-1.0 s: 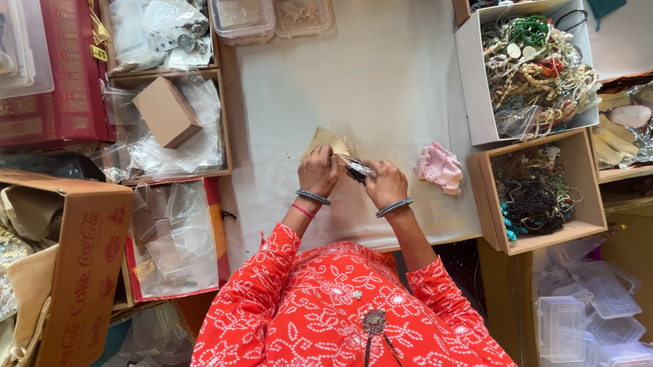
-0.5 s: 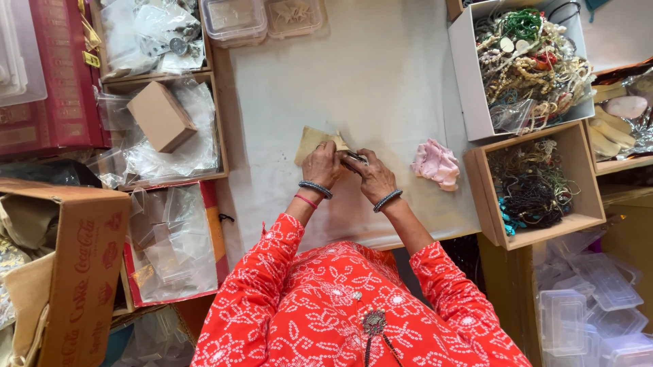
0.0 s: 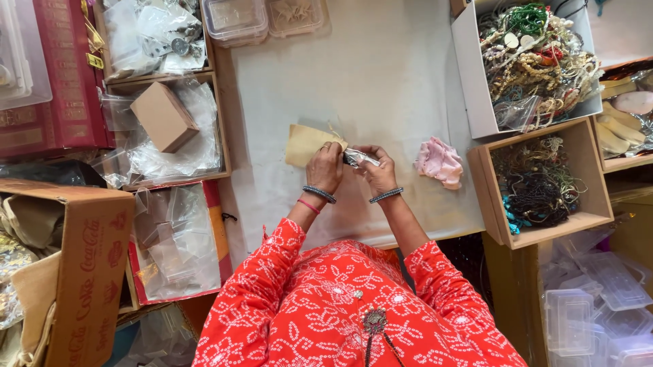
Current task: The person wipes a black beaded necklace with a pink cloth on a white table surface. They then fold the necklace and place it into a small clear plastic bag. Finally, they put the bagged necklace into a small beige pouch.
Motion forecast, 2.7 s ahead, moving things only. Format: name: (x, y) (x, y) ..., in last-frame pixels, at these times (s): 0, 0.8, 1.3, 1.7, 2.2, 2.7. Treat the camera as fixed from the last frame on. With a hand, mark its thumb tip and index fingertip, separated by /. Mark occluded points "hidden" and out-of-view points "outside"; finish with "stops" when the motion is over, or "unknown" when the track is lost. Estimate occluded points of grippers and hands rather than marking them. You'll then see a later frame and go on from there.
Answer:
small beige drawstring pouch: (311, 146) (311, 155) (312, 154) (324, 150) (305, 158) (304, 163)
black necklace in clear plastic bag: (358, 157) (349, 166) (336, 164) (331, 164) (325, 164) hidden
left hand: (341, 153)/(339, 151) (338, 165)/(334, 164) (328, 158)/(326, 161) (321, 163)/(316, 163) (316, 166)/(311, 167) (326, 173)/(320, 172)
right hand: (359, 159)/(362, 148) (343, 165)/(345, 159) (339, 165)/(343, 158) (336, 165)/(338, 162) stops

